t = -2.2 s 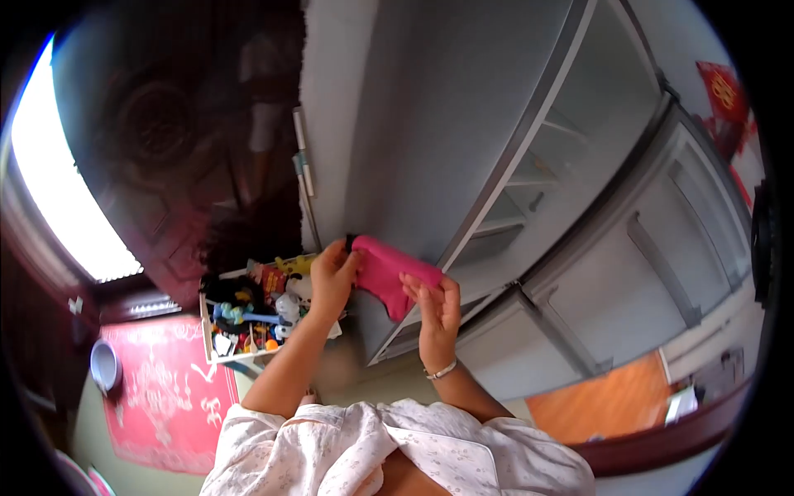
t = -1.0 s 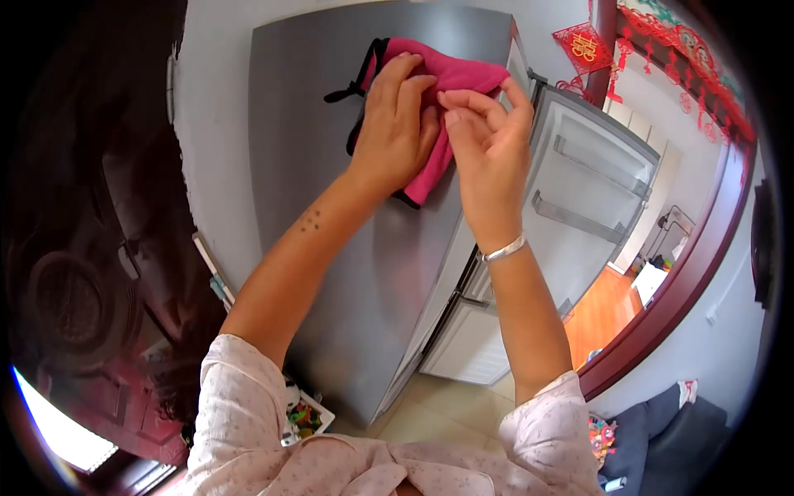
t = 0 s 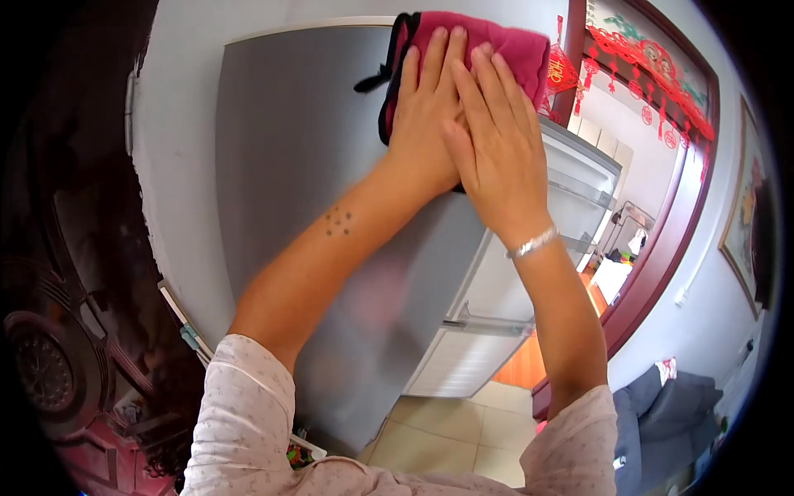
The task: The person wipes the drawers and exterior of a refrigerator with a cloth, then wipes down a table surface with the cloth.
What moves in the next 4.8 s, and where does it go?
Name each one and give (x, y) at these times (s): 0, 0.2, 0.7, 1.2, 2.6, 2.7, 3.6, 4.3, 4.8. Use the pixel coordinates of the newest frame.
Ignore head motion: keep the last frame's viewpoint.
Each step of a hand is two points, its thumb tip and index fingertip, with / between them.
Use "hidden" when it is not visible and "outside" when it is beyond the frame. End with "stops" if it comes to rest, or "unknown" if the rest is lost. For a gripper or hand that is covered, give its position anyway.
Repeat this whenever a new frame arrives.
pink cloth with black trim: (462, 87) (406, 154) (327, 71) (293, 170) (224, 164) (221, 209) (387, 220) (497, 197) (409, 338)
left hand: (499, 118)/(492, 50) (441, 197)/(423, 134) (352, 83)/(334, 34) (318, 185)/(292, 140) (222, 180)/(209, 158) (229, 225)/(213, 206) (398, 245)/(385, 195) (518, 150)/(528, 89) (422, 364)/(424, 339)
right hand: (450, 118)/(462, 59) (393, 235)/(397, 163) (323, 88)/(311, 55) (308, 216)/(284, 168) (228, 187)/(215, 159) (236, 234)/(220, 211) (401, 267)/(397, 218) (535, 137)/(543, 95) (404, 372)/(431, 337)

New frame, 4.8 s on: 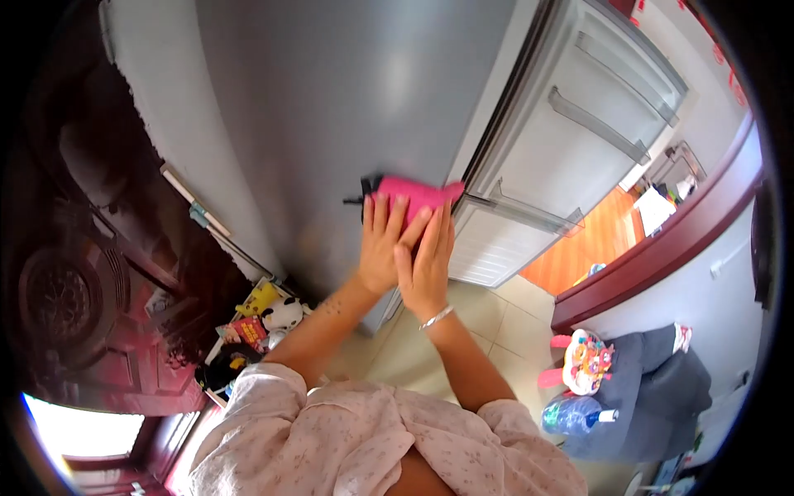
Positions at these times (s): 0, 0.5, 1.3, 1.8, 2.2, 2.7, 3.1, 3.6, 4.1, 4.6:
pink cloth with black trim: (409, 202) (381, 206) (333, 200) (276, 154) (244, 136) (244, 175) (284, 229) (271, 160) (382, 208) (399, 232)
left hand: (425, 237)/(427, 205) (406, 231)/(382, 189) (341, 227)/(330, 195) (292, 169)/(276, 149) (263, 146)/(235, 128) (255, 177)/(240, 169) (297, 225)/(280, 220) (286, 168)/(272, 155) (403, 230)/(381, 198) (424, 254)/(401, 220)
right hand: (397, 243)/(435, 203) (381, 271)/(392, 233) (333, 235)/(339, 216) (272, 183)/(293, 163) (240, 159)/(262, 136) (238, 187)/(246, 170) (274, 234)/(282, 220) (270, 187)/(284, 160) (380, 247)/(397, 217) (403, 257)/(415, 232)

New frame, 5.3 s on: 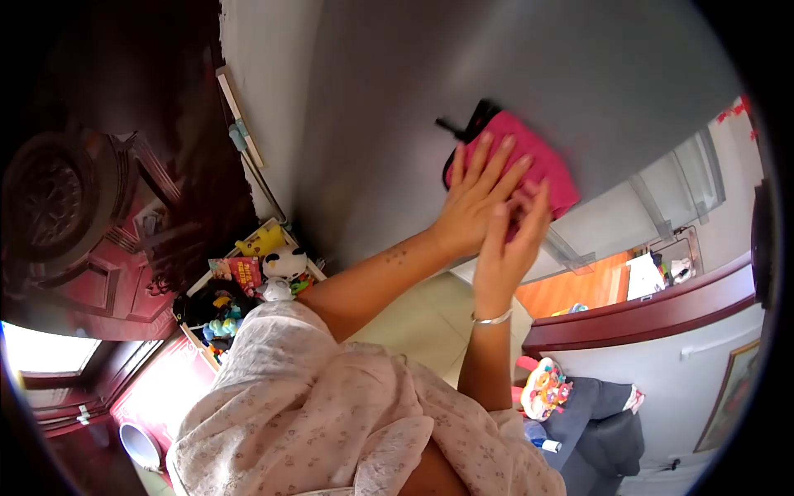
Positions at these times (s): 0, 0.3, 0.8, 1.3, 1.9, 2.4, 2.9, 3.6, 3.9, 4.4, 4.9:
pink cloth with black trim: (511, 164) (409, 211) (344, 154) (322, 168) (341, 220) (352, 227) (369, 308) (385, 295) (397, 265) (384, 255) (363, 262)
left hand: (516, 203)/(524, 154) (417, 236)/(406, 204) (354, 171)/(339, 148) (328, 180)/(316, 164) (342, 222)/(338, 211) (350, 221)/(351, 217) (381, 301)/(375, 289) (366, 293)/(364, 270) (365, 248)/(365, 236) (362, 228)/(359, 222) (352, 243)/(352, 240)
right hand: (499, 199)/(540, 173) (401, 237)/(414, 217) (342, 171)/(348, 160) (317, 174)/(319, 159) (338, 230)/(343, 219) (350, 249)/(357, 228) (380, 293)/(377, 292) (418, 291)/(412, 292) (434, 276)/(435, 274) (412, 280)/(423, 284) (383, 281)/(385, 281)

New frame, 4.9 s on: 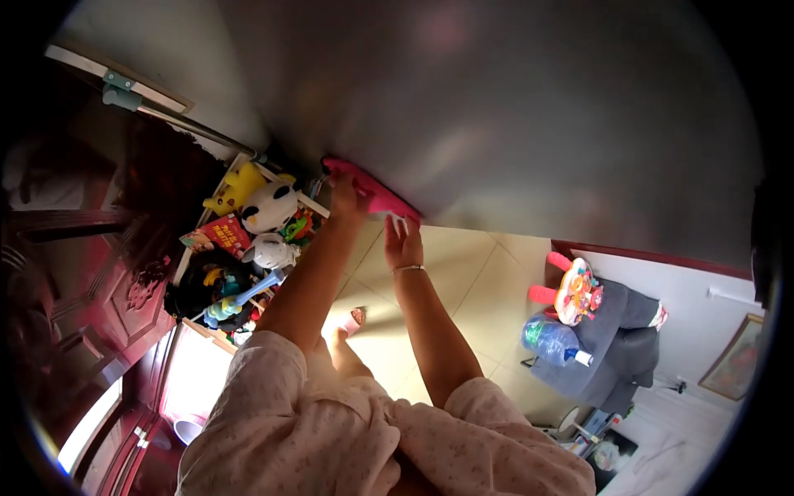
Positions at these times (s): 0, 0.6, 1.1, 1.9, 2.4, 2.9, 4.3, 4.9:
pink cloth with black trim: (372, 192) (365, 200) (360, 172) (275, 142) (297, 144) (366, 203) hidden hidden
left hand: (352, 169)/(351, 163) (346, 179)/(348, 174) (351, 160)/(339, 147) (282, 124)/(298, 123) (305, 134)/(286, 124) (355, 182)/(374, 176) unknown
right hand: (405, 213)/(408, 211) (384, 209)/(380, 209) (396, 198)/(383, 194) (306, 155)/(300, 150) (325, 158)/(316, 158) (380, 208)/(376, 204) unknown

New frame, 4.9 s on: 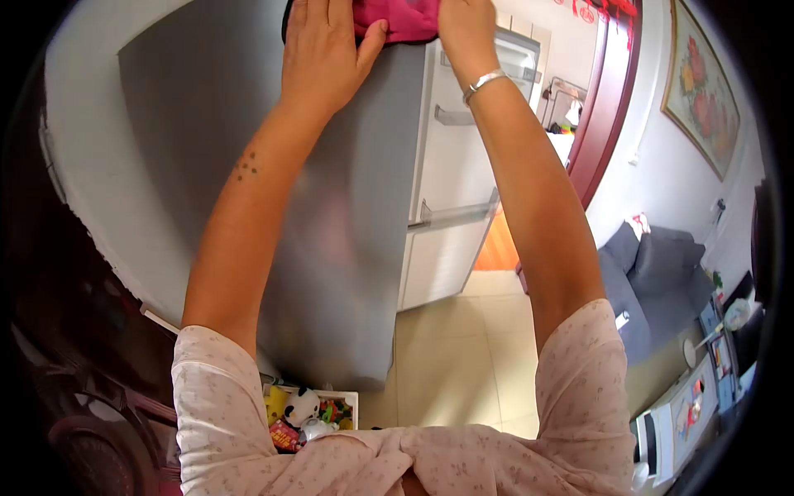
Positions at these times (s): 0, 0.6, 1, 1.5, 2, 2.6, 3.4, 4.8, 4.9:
pink cloth with black trim: (385, 17) (377, 270) (337, 140) (247, 112) (147, 93) (189, 242) (361, 7) (371, 262) (371, 282)
left hand: (375, 26)/outside (369, 287)/(375, 264) (332, 157)/(305, 107) (281, 159)/(244, 122) (163, 115)/(133, 107) (225, 252)/(199, 251) (360, 31)/outside (371, 266)/(348, 231) (371, 290)/(356, 258)
right hand: outside (389, 269)/(402, 250) (364, 104)/(400, 60) (246, 120)/(230, 82) (134, 77)/(127, 49) (187, 243)/(174, 232) outside (389, 266)/(409, 240) (386, 291)/(404, 268)

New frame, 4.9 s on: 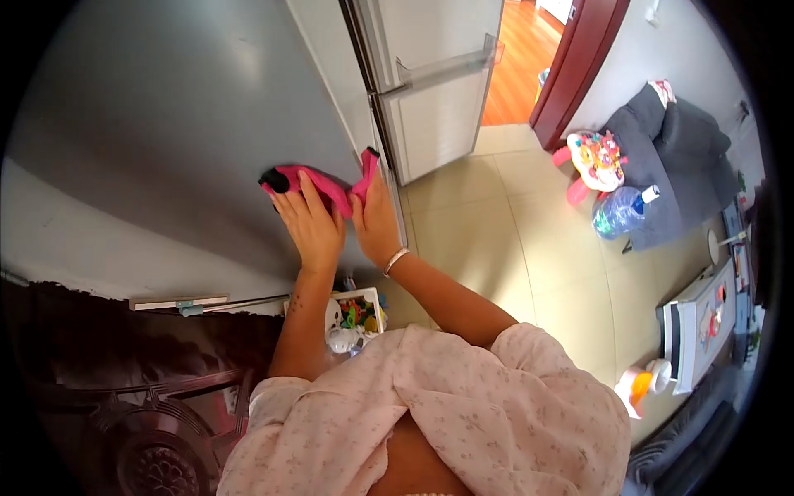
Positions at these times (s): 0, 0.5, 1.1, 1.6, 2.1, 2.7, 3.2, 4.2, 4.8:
pink cloth with black trim: (329, 188) (352, 218) (243, 117) (242, 166) (101, 144) (124, 207) (175, 237) hidden (329, 184)
left hand: (334, 197)/(298, 166) (353, 234)/(336, 201) (251, 121)/(171, 100) (269, 175)/(223, 157) (129, 151)/(89, 152) (147, 209)/(119, 216) (178, 246)/(169, 218) unknown
right hand: (352, 193)/(370, 159) (366, 221)/(381, 195) (271, 101)/(296, 32) (263, 183)/(223, 158) (107, 156)/(75, 136) (133, 218)/(108, 206) (171, 249)/(191, 237) unknown

